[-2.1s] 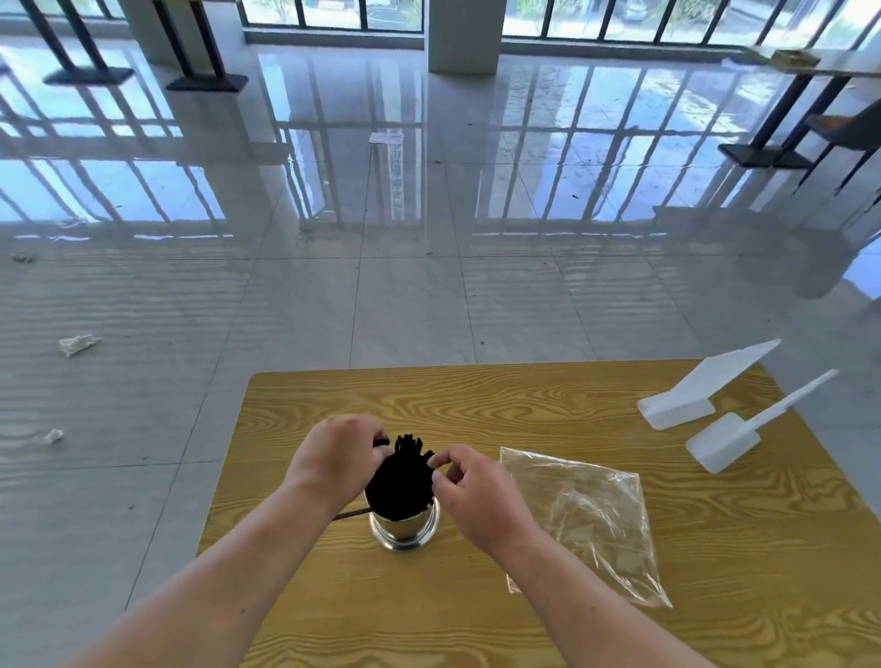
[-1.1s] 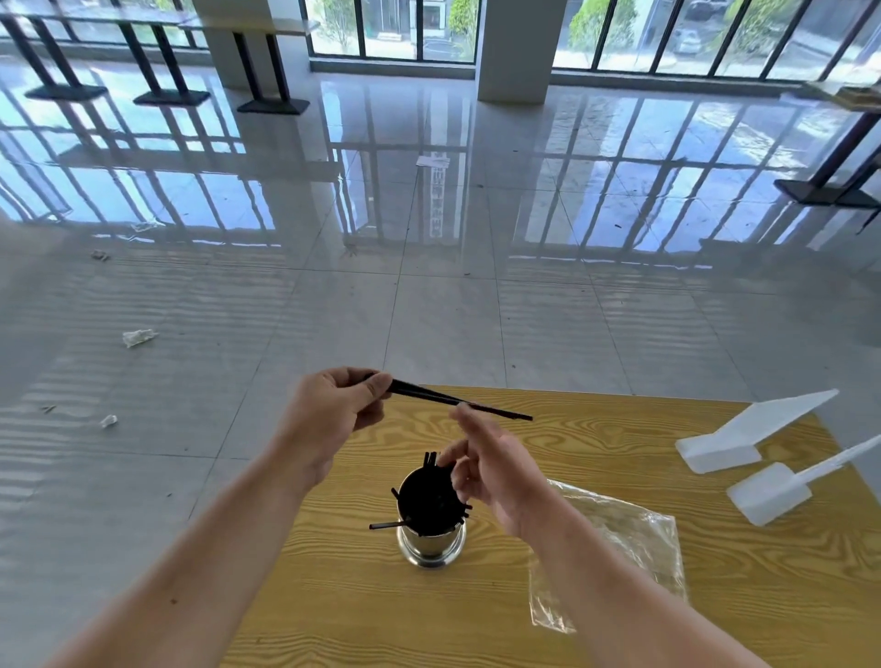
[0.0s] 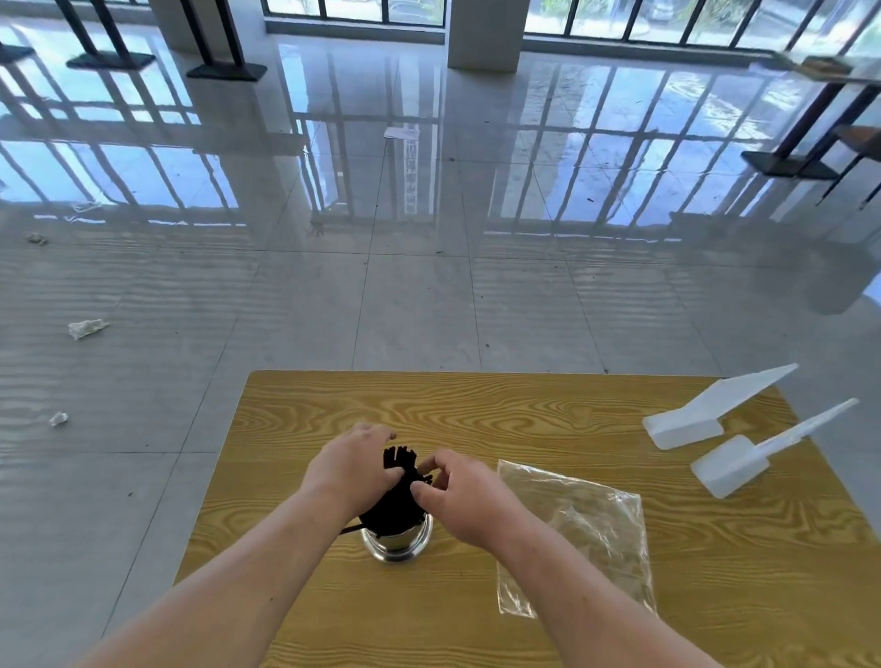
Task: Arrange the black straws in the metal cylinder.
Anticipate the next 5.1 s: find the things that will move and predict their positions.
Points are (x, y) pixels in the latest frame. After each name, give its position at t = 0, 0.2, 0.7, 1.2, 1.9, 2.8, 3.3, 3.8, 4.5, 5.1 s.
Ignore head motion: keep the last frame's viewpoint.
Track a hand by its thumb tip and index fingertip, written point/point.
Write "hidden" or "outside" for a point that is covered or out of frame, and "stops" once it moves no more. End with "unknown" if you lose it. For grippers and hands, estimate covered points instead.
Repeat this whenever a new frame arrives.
small bunch of black straws: hidden hidden (386, 448) (369, 449) (377, 396) hidden hidden hidden hidden hidden
small bunch of black straws: hidden hidden hidden hidden hidden hidden (421, 497) (402, 467) (386, 431) (390, 375)
left hand: (400, 465)/(395, 432) (397, 464)/(396, 456) (396, 449)/(391, 446) (373, 431)/(369, 425) (312, 387)/(313, 384) (408, 499)/(396, 482) (424, 497)/(421, 490) (407, 463)/(408, 465) (339, 396)/(332, 399) (326, 389)/(323, 389)
right hand: (414, 483)/(417, 471) (420, 487)/(420, 476) (425, 473)/(424, 478) (429, 469)/(421, 483) (382, 430)/(383, 437) (429, 446)/(431, 452) (449, 499)/(431, 503) (457, 464)/(440, 470) (465, 456)/(444, 455) (410, 449)/(409, 429)

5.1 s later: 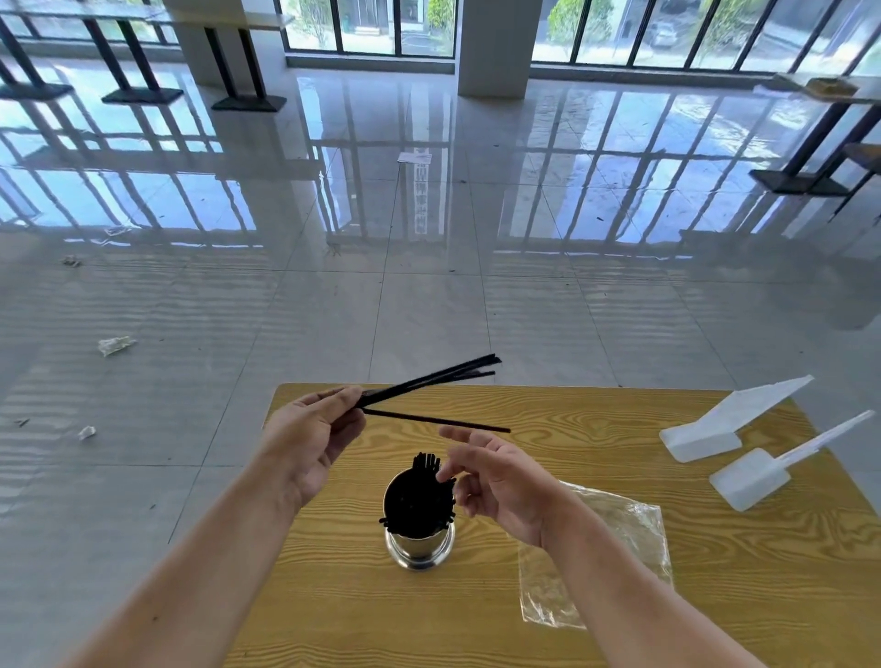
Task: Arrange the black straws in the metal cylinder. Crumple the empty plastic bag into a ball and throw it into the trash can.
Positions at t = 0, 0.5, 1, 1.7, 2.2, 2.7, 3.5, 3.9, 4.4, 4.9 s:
small bunch of black straws: (420, 383) (477, 439) (465, 448) hidden hidden hidden hidden hidden hidden hidden
small bunch of black straws: hidden hidden hidden hidden hidden (411, 476) (396, 432) (433, 395) (450, 450) hidden
left hand: (361, 395)/(357, 396) (412, 467)/(412, 467) (396, 473)/(395, 478) (415, 472)/(404, 458) (420, 480)/(407, 443) (418, 480)/(415, 475) (394, 402)/(382, 401) (374, 373)/(372, 379) (394, 469)/(389, 460) (421, 469)/(408, 435)
right hand: (440, 452)/(436, 434) (463, 411)/(448, 430) (445, 432)/(460, 465) (443, 448)/(442, 462) (440, 456)/(441, 456) (440, 487)/(435, 489) (458, 458)/(449, 469) (445, 443)/(437, 437) (450, 420)/(450, 459) (436, 460)/(444, 452)

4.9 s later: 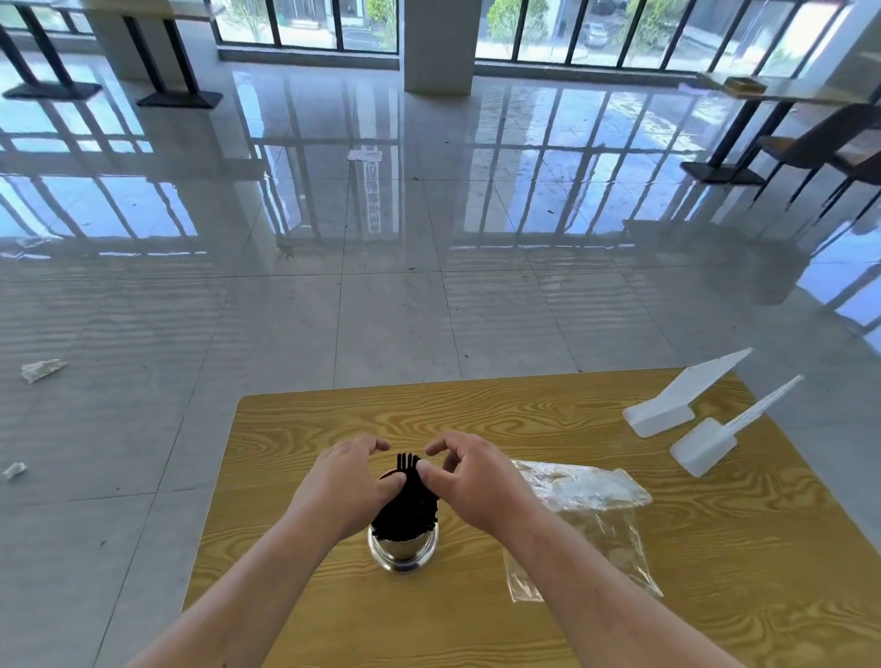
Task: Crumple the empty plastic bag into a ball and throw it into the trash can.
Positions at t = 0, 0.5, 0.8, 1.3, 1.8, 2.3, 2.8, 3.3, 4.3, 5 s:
clear plastic bag: (581, 526) (581, 526) (581, 526) (581, 526) (570, 528) (575, 534) (637, 547) (674, 557) outside outside
left hand: (403, 471)/(387, 438) (465, 478)/(448, 423) (509, 473)/(493, 418) (560, 496)/(541, 435) (573, 557)/(538, 475) (561, 540)/(549, 516) (626, 533)/(635, 535) (700, 650)/(695, 544) outside outside/(797, 661)
right hand: (419, 460)/(425, 452) (493, 456)/(502, 434) (531, 457)/(541, 434) (581, 478)/(588, 453) (593, 514)/(598, 483) (599, 545)/(601, 512) (629, 510)/(614, 514) (680, 550)/(670, 529) outside/(843, 649) outside

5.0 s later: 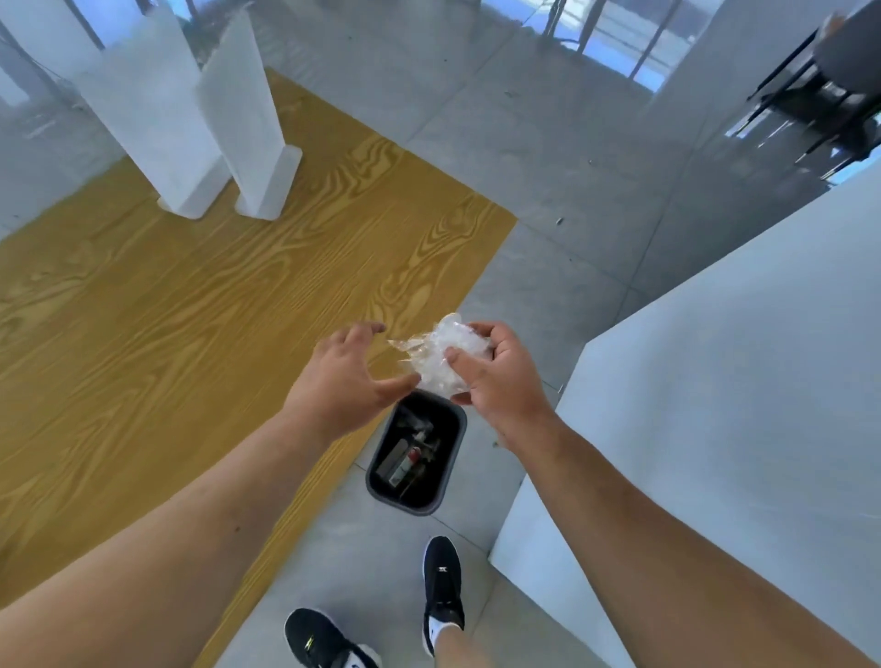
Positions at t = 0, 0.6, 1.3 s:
clear plastic bag: (445, 354) (478, 406) (427, 446)
left hand: (422, 376)/(384, 326) (438, 379)/(410, 320) (431, 377)/(410, 322)
right hand: (448, 352)/(462, 333) (477, 405)/(495, 386) (421, 443)/(430, 420)

